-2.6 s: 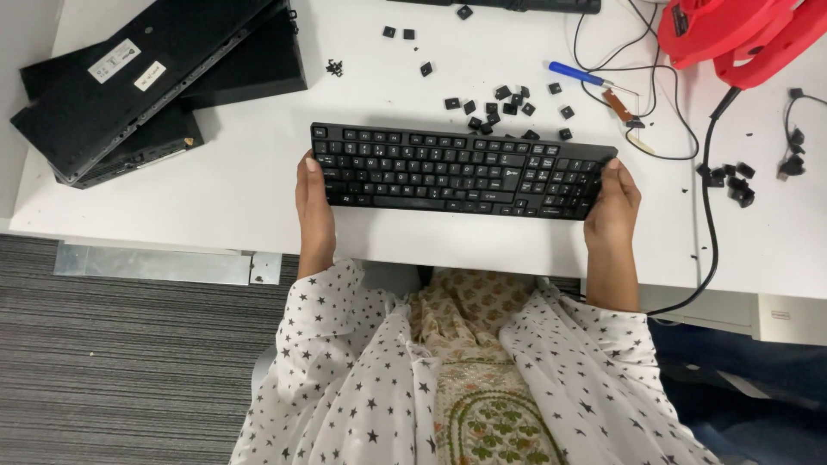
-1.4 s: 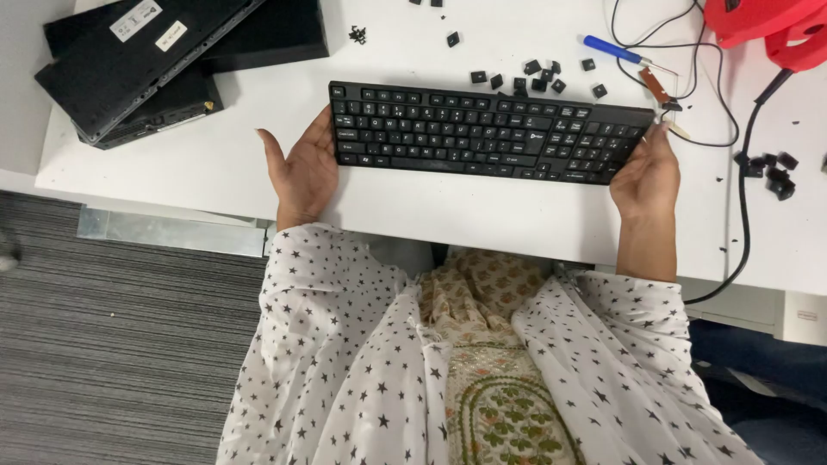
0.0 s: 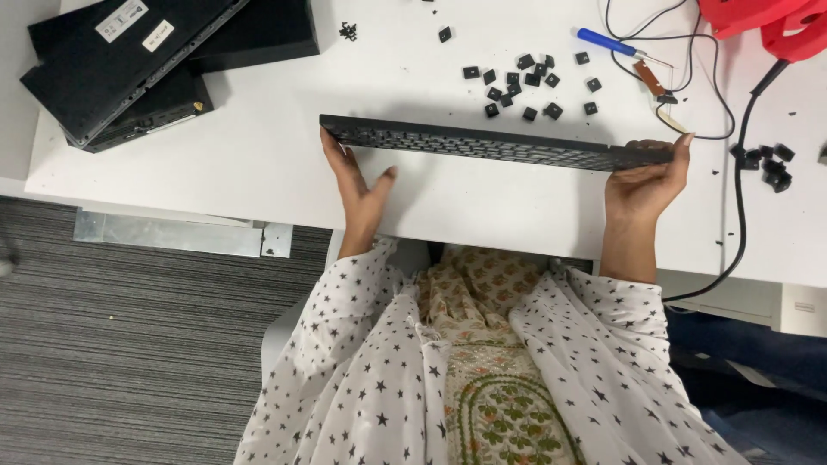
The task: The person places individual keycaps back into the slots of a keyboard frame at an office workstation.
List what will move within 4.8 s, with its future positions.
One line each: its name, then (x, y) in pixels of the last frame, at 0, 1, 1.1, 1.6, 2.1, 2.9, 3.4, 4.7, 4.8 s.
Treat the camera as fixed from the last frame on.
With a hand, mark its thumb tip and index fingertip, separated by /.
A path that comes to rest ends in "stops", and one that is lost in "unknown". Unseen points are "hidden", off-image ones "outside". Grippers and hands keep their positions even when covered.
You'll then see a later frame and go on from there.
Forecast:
black keyboard frame with keys: (491, 145) (477, 162) (475, 162) (470, 165) (470, 166) (471, 159) (477, 136) (469, 120) (468, 118)
left hand: (400, 167)/(320, 124) (379, 165)/(336, 141) (399, 182)/(334, 140) (407, 201)/(332, 146) (407, 207)/(330, 149) (386, 199)/(344, 142) (381, 159)/(337, 119) (333, 98)/(330, 97) (334, 102)/(331, 94)
right hand: (694, 140)/(662, 151) (614, 174)/(619, 148) (611, 175)/(618, 150) (601, 186)/(609, 155) (598, 175)/(611, 149) (552, 220)/(586, 155) (580, 185)/(592, 139) (590, 141)/(604, 136) (590, 140)/(606, 135)

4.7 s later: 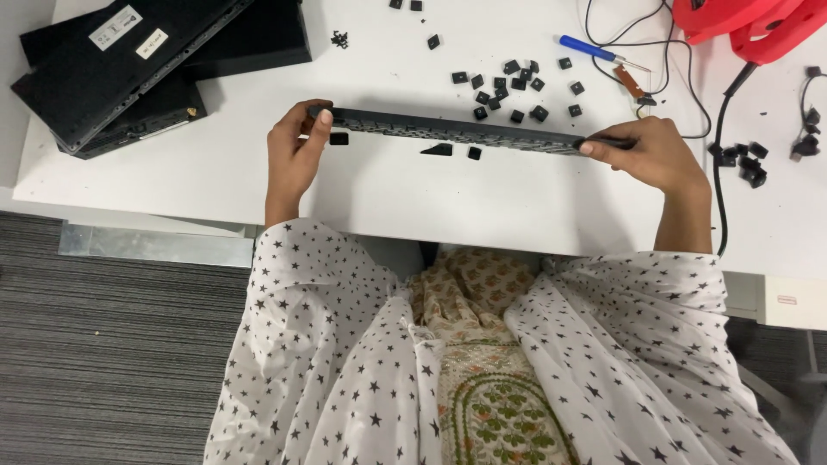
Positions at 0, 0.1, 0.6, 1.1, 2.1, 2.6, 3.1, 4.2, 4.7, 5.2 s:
black keyboard frame with keys: (465, 132) (464, 129) (478, 105) (477, 102) (480, 104) (482, 135) (492, 158) stops
wedge-shaped black key fragment: (439, 150) (439, 150) (439, 150) (439, 150) (444, 171) (497, 166) (467, 193) (462, 197) stops
left hand: (331, 109)/(328, 108) (332, 113)/(328, 106) (330, 100)/(336, 96) (332, 97)/(337, 89) (337, 100)/(342, 91) (346, 132)/(354, 129) (350, 153)/(361, 148) (354, 157)/(360, 151) stops
right hand: (584, 152)/(597, 147) (584, 151)/(599, 146) (641, 103)/(652, 87) (477, 171)/(479, 155) (446, 180)/(454, 169) (510, 161)/(510, 160) (476, 188)/(479, 187) (468, 191)/(474, 188) (474, 202)/(467, 190) (467, 200)/(468, 192)

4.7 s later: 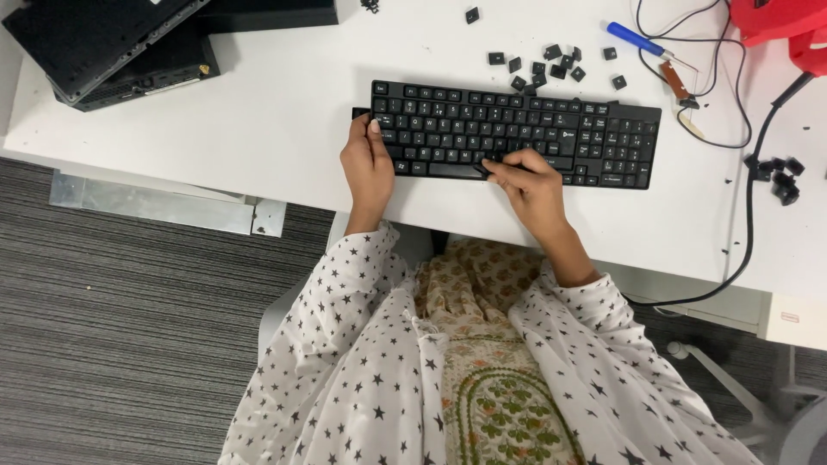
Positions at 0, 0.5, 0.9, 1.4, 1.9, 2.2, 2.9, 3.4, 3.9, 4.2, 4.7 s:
wide black keycap: (360, 112) (360, 112) (360, 112) (360, 112) (351, 105) (349, 102) (550, 148) (537, 173) (540, 176) (533, 175) (534, 170)
left hand: (371, 121)/(377, 117) (372, 122)/(378, 117) (372, 122)/(378, 118) (373, 123)/(381, 121) (382, 141)/(382, 131) (376, 136)/(379, 136) (375, 122)/(385, 123) stops
right hand: (490, 175)/(485, 163) (483, 173)/(484, 166) (483, 172)/(486, 165) (490, 133)/(496, 128) (350, 121)/(350, 103) (356, 101)/(356, 100) (542, 151)/(556, 141) (531, 181)/(537, 168) (544, 178)/(544, 171) (533, 183)/(539, 170) (532, 184)/(531, 168)

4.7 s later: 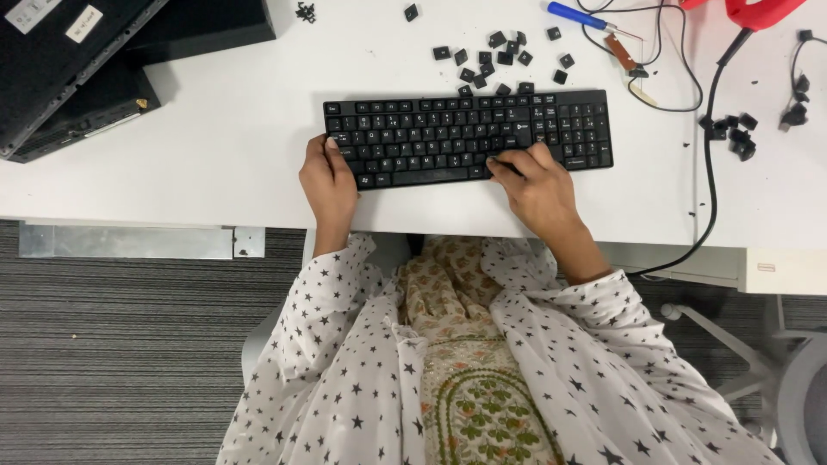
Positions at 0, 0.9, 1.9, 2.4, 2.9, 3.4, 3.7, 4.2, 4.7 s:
black keyboard frame with keys: (469, 138) (463, 134) (440, 136) (441, 137) (445, 136) stops
wide black keycap: (494, 164) (576, 141) (566, 140) (524, 143) (506, 147) (503, 142) (477, 170) (532, 160) (471, 172)
left hand: (329, 140)/(339, 139) (326, 138)/(335, 137) (296, 129)/(307, 130) (298, 129)/(309, 131) stops
right hand: (493, 178)/(490, 163) (574, 148)/(574, 131) (563, 149)/(571, 132) (523, 153)/(528, 129) (510, 153)/(509, 135) (511, 150)/(504, 134) (501, 185)/(471, 172) (533, 158)/(530, 146) (462, 180)/(474, 160)

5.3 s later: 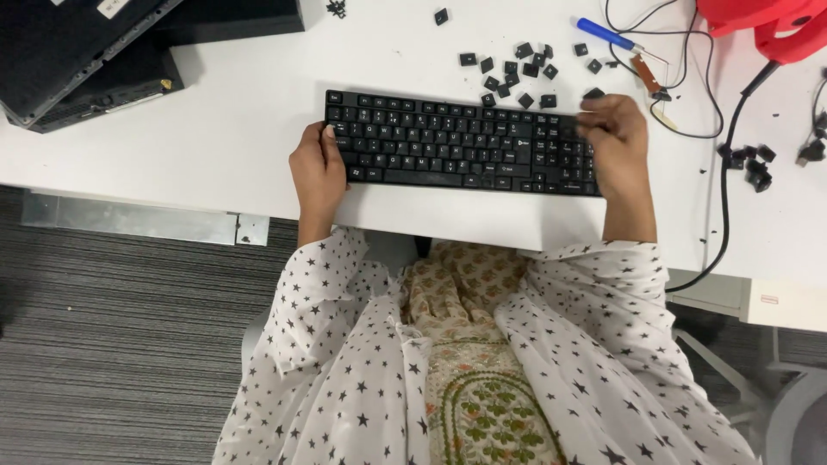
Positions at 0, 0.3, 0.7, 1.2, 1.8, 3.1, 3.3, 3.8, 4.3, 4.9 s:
black keyboard frame with keys: (468, 143) (468, 143) (468, 143) (468, 145) (467, 144) (468, 149) (470, 151) (458, 161) (678, 46) (676, 58)
left hand: (329, 126)/(337, 127) (328, 125)/(337, 127) (329, 125)/(338, 128) (329, 127)/(338, 129) (329, 126)/(338, 128) (330, 134)/(342, 139) (328, 141)/(343, 146) (300, 149)/(323, 163) (358, 153)/(383, 163) (381, 159)/(391, 164)
right hand: (587, 133)/(590, 110) (504, 167)/(509, 156) (505, 173)/(495, 152) (487, 180)/(483, 168) (489, 182)/(492, 174) (440, 189)/(436, 175) (440, 187)/(437, 177) (462, 179)/(460, 187) (624, 99)/(648, 104) (708, 79)/(718, 93)

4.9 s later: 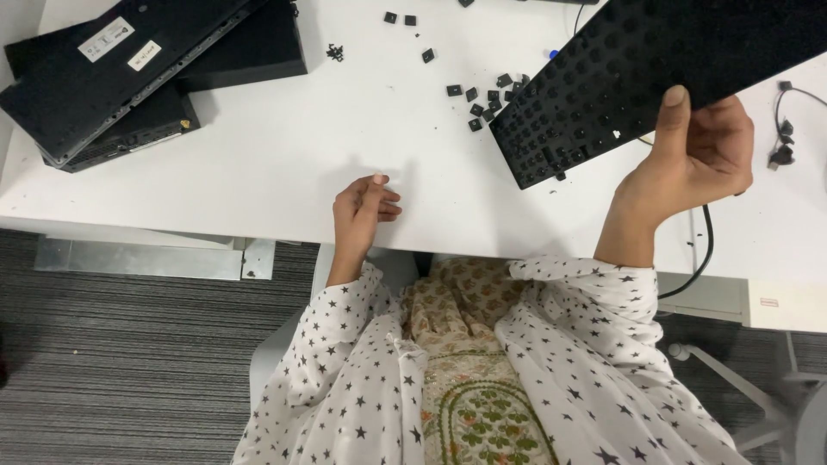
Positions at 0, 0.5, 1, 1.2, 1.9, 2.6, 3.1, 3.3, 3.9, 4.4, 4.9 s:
black keyboard frame with keys: (646, 71) (638, 79) (595, 89) (554, 110) (410, 188) (429, 167) (433, 164) (435, 164) (432, 164) (435, 164) (433, 171)
left hand: (378, 177)/(388, 180) (442, 186)/(434, 168) (420, 161)/(429, 155) (386, 166)/(392, 162) (269, 195)/(275, 200) (301, 153)/(285, 163) (313, 157)/(278, 169) (359, 175)/(308, 117) (447, 219)/(439, 128) (445, 208)/(446, 133) (467, 216)/(446, 139)
right hand: (677, 88)/(688, 100) (684, 91)/(693, 105) (643, 104)/(643, 126) (591, 128)/(594, 150) (459, 204)/(466, 213) (482, 197)/(471, 207) (484, 198)/(473, 211) (511, 184)/(513, 187) (523, 208)/(546, 175) (532, 209)/(541, 190) (531, 218)/(540, 200)

